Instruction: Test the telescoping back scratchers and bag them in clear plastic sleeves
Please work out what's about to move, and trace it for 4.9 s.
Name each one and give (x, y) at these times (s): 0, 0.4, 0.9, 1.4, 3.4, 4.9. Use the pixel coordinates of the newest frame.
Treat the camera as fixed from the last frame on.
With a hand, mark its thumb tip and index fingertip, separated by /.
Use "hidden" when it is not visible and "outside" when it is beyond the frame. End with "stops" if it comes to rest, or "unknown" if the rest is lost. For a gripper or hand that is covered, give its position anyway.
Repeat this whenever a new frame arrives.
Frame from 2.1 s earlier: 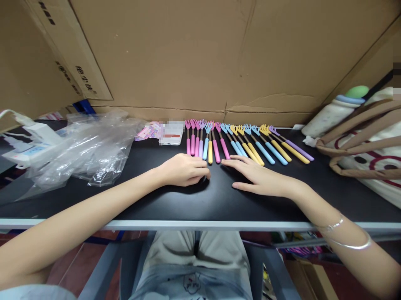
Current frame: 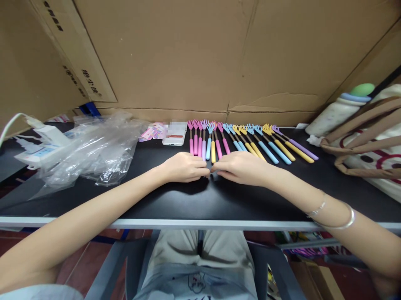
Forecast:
clear plastic sleeve: hidden hidden hidden (108, 142) (216, 143) (215, 151)
left hand: (204, 172)/(204, 173) (203, 172)/(203, 175) (189, 154)/(191, 154) (125, 140)/(119, 130) (182, 141)/(182, 140) (178, 132)/(184, 145)

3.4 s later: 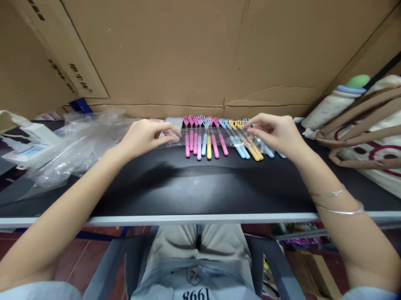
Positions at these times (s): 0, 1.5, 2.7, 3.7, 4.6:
clear plastic sleeve: (212, 137) (210, 146) (211, 146) (192, 130) (189, 120)
left hand: (176, 136)/(176, 135) (172, 127)/(179, 140) (179, 142)/(178, 143) (181, 137)/(182, 139) (178, 132)/(183, 132)

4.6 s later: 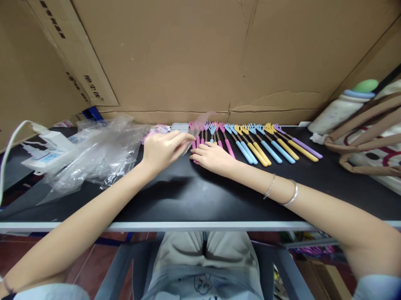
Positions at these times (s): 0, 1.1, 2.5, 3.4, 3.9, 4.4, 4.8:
clear plastic sleeve: (197, 127) (196, 134) (201, 130) stops
pink telescoping back scratcher: (193, 142) (194, 143) (221, 169) stops
bunch of colorful back scratchers: (244, 143) (244, 143) (244, 143) (245, 144) (229, 145) (218, 145) (220, 145)
left hand: (187, 140)/(191, 139) (182, 137)/(188, 137) (176, 134)/(183, 136) (181, 137)/(187, 138) stops
right hand: (194, 160)/(193, 158) (196, 155)/(193, 153) (255, 172)/(252, 171) (272, 138)/(272, 131) (242, 139)/(243, 133) (230, 139)/(230, 135) (239, 134)/(234, 137)

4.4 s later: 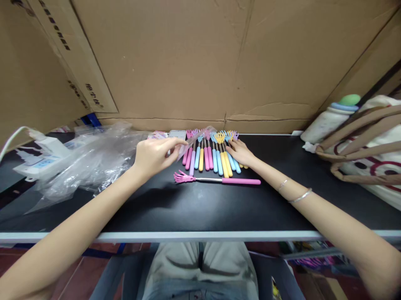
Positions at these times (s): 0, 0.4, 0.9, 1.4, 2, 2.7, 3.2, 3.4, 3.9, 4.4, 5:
clear plastic sleeve: (194, 139) (196, 141) (197, 141) (197, 140) (222, 131) (216, 149) (217, 155) (217, 155) (217, 157) (213, 156) (204, 144)
pink telescoping back scratcher: (217, 180) (217, 180) (216, 181) (220, 149) (242, 134) (239, 136) (230, 147) (228, 149) (226, 151) (225, 150) (233, 142)
left hand: (176, 145)/(184, 145) (175, 144)/(183, 145) (179, 146)/(183, 147) (174, 140)/(178, 140) (230, 158)/(226, 165) (207, 157)/(203, 149) (205, 159)/(206, 160) (208, 162)/(205, 163) (206, 165)/(209, 161) (201, 163)/(198, 164) (190, 151)/(196, 148)
right hand: (226, 146)/(226, 142) (233, 142)/(229, 145) (220, 184)/(222, 181) (230, 158)/(230, 160) (226, 146)/(226, 141) (226, 151)/(227, 141) (221, 154)/(222, 146) (219, 157)/(220, 149) (218, 158)/(220, 150) (218, 158)/(219, 149) (231, 151)/(228, 142)

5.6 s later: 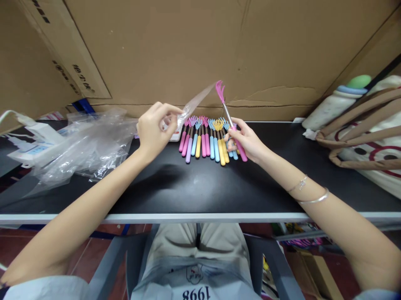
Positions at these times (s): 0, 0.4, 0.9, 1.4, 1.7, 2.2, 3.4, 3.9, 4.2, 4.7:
clear plastic sleeve: (191, 107) (201, 142) (201, 144) (199, 127) (204, 134) (210, 135) (220, 141) (210, 130) (203, 148) (187, 150)
pink telescoping back scratcher: (231, 122) (225, 126) (223, 127) (225, 127) (216, 129) (212, 137) (230, 112) (252, 102) (227, 128) (223, 131)
left hand: (175, 117)/(181, 115) (197, 150)/(198, 151) (193, 150)/(200, 153) (191, 137)/(188, 137) (196, 145)/(194, 144) (205, 151)/(205, 148) (206, 150)/(210, 130) (186, 127)/(188, 121) (186, 139)/(184, 135) (218, 161)/(216, 142)
right hand: (226, 131)/(227, 121) (225, 136)/(221, 126) (224, 136)/(219, 127) (225, 133)/(224, 127) (213, 147)/(214, 145) (203, 160)/(211, 148) (225, 134)/(224, 131) (242, 118)/(243, 117) (221, 144)/(224, 138) (212, 150)/(220, 141)

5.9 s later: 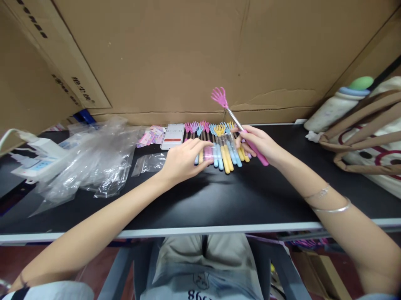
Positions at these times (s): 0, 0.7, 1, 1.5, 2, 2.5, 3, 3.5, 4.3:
clear plastic sleeve: (179, 160) (177, 158) (176, 157) (176, 157) (176, 158) (173, 161) (173, 160) (173, 162) (169, 163)
pink telescoping back scratcher: (239, 125) (264, 143) (260, 151) (252, 153) (246, 157) (246, 157) (249, 157) (247, 157) (221, 161)
left hand: (212, 159)/(211, 147) (205, 155)/(203, 145) (203, 154)/(202, 141) (204, 158)/(204, 144) (207, 162)/(208, 147) (206, 164)/(204, 149) (203, 159)/(198, 151) (204, 160)/(197, 155) (212, 163)/(206, 158)
right hand: (238, 133)/(233, 133) (269, 149)/(262, 152) (263, 155)/(265, 159) (257, 155)/(256, 160) (249, 160)/(254, 165) (252, 163)/(248, 163) (255, 163)/(250, 162) (253, 164)/(248, 163) (225, 166)/(222, 163)

